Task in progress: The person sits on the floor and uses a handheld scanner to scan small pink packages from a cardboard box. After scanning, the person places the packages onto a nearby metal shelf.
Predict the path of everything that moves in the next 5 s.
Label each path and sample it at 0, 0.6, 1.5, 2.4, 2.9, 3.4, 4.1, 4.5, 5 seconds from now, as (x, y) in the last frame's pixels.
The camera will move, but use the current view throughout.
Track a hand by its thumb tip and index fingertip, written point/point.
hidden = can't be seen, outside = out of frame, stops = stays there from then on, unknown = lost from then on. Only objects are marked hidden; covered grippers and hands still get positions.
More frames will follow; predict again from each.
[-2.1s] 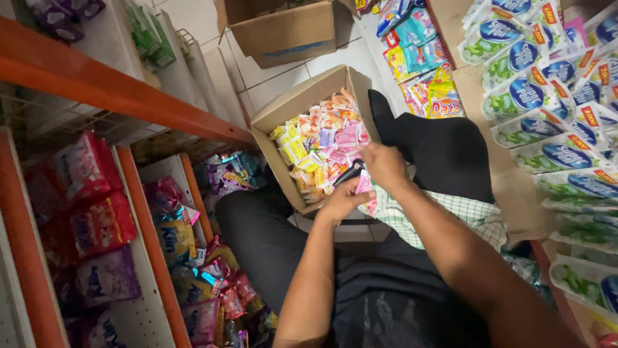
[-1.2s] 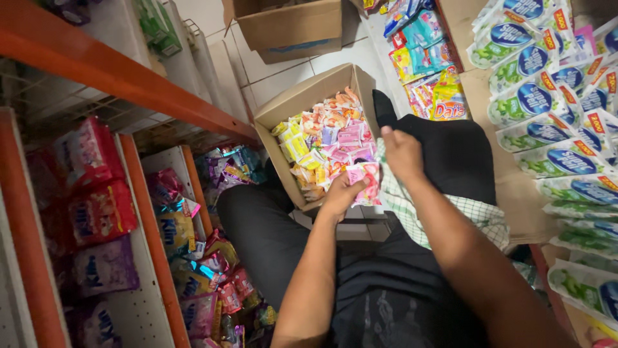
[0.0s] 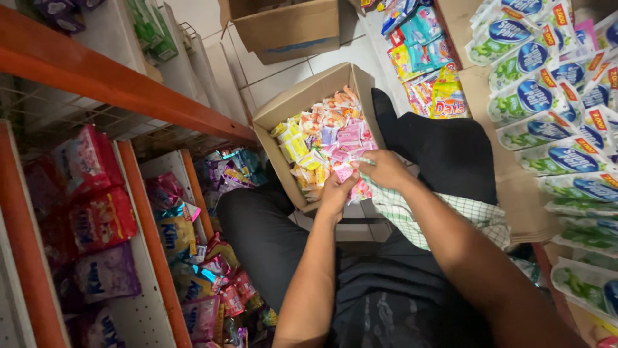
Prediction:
small pink sachet: (353, 182) (357, 181) (357, 182) (361, 185) (364, 189) (365, 188) (367, 188) stops
left hand: (357, 175)/(357, 167) (362, 177)/(362, 170) (362, 178)/(363, 169) (367, 181)/(369, 173) (369, 188)/(370, 178) (370, 188)/(371, 179) (372, 187)/(373, 179) (368, 189)/(370, 181) (373, 186)/(375, 180)
right hand: (357, 167)/(367, 167) (358, 155)/(368, 160) (358, 167)/(364, 161) (358, 160)/(363, 160) (354, 169)/(364, 162) (359, 171)/(368, 157) (363, 156)/(365, 161) (358, 171)/(362, 164) (376, 139)/(379, 150)

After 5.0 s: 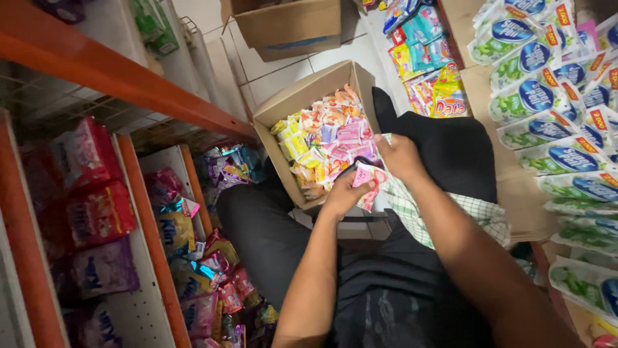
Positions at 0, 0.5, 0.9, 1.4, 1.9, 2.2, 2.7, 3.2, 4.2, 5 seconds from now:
small pink sachet: (369, 184) (364, 179) (357, 176) (345, 178) (341, 176) (340, 175) (347, 180) (355, 185) (336, 169) (333, 161)
green and white checkered cloth: (406, 206) (402, 210) (403, 202) (395, 209) (395, 209) (393, 210) (395, 211) (397, 210) (391, 213) (394, 207)
left hand: (373, 184)/(374, 178) (368, 178)/(369, 168) (353, 167)/(358, 162) (336, 166)/(341, 161) (330, 163)/(337, 159) (330, 163)/(337, 158) (331, 163)/(341, 163) (336, 163)/(349, 165) (310, 160)/(337, 152) (326, 163)/(320, 151)
right hand: (376, 137)/(379, 148) (361, 147)/(372, 156) (388, 128)/(383, 140) (349, 168)/(349, 165) (351, 170)/(350, 166) (350, 175)/(350, 169) (351, 176)/(352, 170) (355, 166)/(358, 160) (344, 188)/(347, 180) (354, 165)/(353, 162)

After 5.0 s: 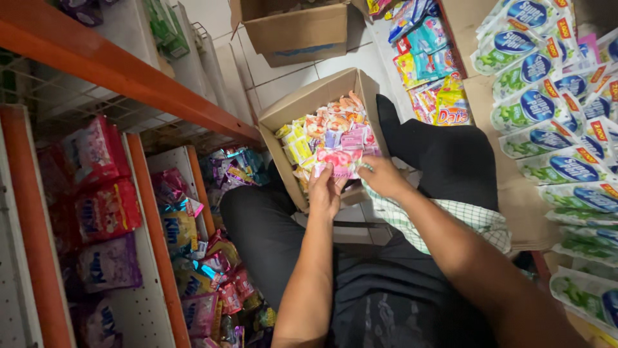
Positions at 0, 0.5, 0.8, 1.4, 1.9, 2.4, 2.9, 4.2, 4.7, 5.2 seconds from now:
small pink sachet: (337, 164) (356, 173) (360, 175) (357, 173) (363, 176) (366, 181) (373, 180) (370, 199) (365, 182) (359, 186)
green and white checkered cloth: (396, 213) (402, 204) (402, 203) (404, 206) (404, 206) (406, 209) (409, 206) (402, 217) (406, 208) (401, 215)
left hand: (330, 166)/(324, 154) (355, 179)/(349, 160) (361, 181)/(354, 166) (355, 179)/(349, 167) (362, 181)/(354, 170) (365, 187)/(359, 176) (369, 191)/(360, 178) (376, 199)/(379, 183) (368, 186)/(365, 174) (367, 193)/(368, 174)
right hand: (357, 169)/(356, 166) (380, 143)/(374, 150) (380, 143)/(379, 140) (370, 163)/(366, 153) (378, 146)/(381, 149) (373, 157)/(379, 159) (392, 133)/(396, 151) (354, 163)/(368, 173) (385, 149)/(374, 144) (360, 173)/(363, 169)

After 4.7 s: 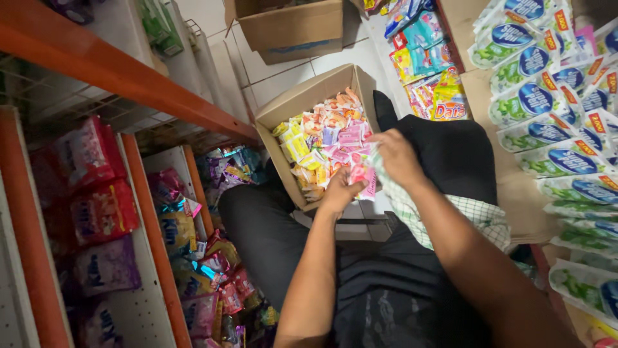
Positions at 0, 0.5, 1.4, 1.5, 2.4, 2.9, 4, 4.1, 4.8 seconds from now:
left hand: (366, 184)/(362, 172) (364, 191)/(366, 172) (369, 190)/(365, 175) (366, 186)/(360, 172) (363, 182)/(354, 162) (353, 167)/(354, 161) (350, 162)/(358, 159) (346, 164)/(357, 164) (346, 164)/(377, 175)
right hand: (382, 146)/(371, 141) (357, 171)/(360, 166) (362, 171)/(359, 166) (359, 177)/(356, 174) (361, 165)/(361, 161) (364, 160)/(367, 155) (367, 155)/(371, 153) (367, 154)/(372, 152) (369, 148)/(377, 151)

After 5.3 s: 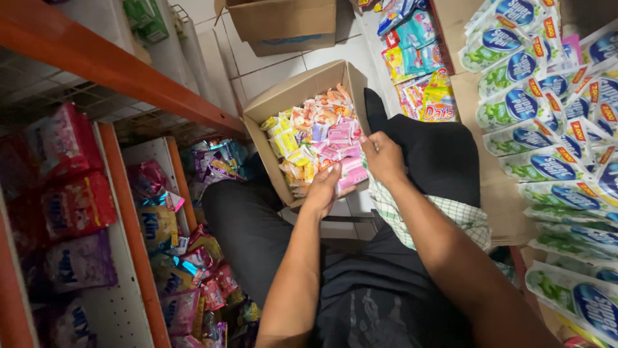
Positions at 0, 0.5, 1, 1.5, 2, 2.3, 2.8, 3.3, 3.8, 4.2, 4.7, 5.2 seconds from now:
small pink sachet: (351, 174) (348, 171) (339, 176) (340, 176) (338, 178) (338, 172) (342, 169) (349, 176) (353, 185) (355, 184) (353, 183) (359, 190)
left hand: (337, 165)/(349, 162) (333, 161)/(346, 160) (329, 161)/(343, 160) (329, 160)/(343, 159) (330, 159)/(340, 161) (323, 162)/(335, 160) (326, 161)/(341, 160) (335, 165)/(349, 164) (356, 185)/(360, 171) (356, 184)/(361, 173) (349, 182)/(354, 170) (364, 191)/(368, 181)
right hand: (362, 139)/(369, 145) (357, 143)/(363, 140) (344, 170)/(338, 163) (341, 167)/(339, 161) (337, 175)/(338, 171) (346, 164)/(346, 162) (353, 153)/(357, 149) (359, 143)/(364, 143) (362, 139)/(369, 151) (370, 134)/(375, 147) (360, 140)/(359, 153) (365, 138)/(367, 152)

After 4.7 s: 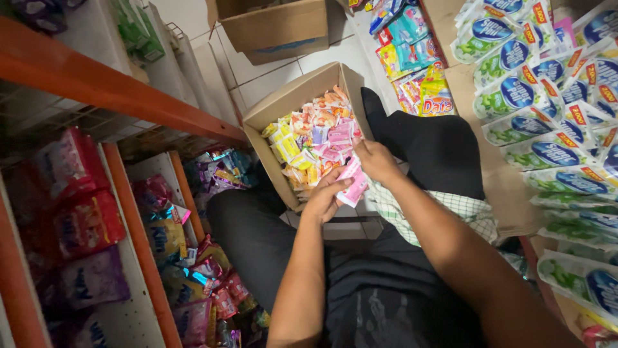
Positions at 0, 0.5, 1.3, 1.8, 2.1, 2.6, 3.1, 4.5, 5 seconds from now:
small pink sachet: (352, 183) (360, 189) (348, 182) (349, 185) (348, 183) (352, 184) (347, 179) (337, 183) (340, 183)
left hand: (349, 182)/(353, 170) (364, 190)/(368, 179) (347, 173)/(348, 165) (346, 172)/(350, 169) (343, 170)/(345, 164) (352, 177)/(354, 170) (346, 173)/(347, 164) (329, 167)/(329, 165) (338, 169)/(336, 166)
right hand: (356, 139)/(357, 153) (361, 137)/(365, 150) (346, 156)/(355, 163) (357, 138)/(365, 150) (351, 147)/(358, 156) (359, 135)/(370, 148) (352, 142)/(360, 159) (350, 175)/(342, 169) (351, 169)/(346, 165)

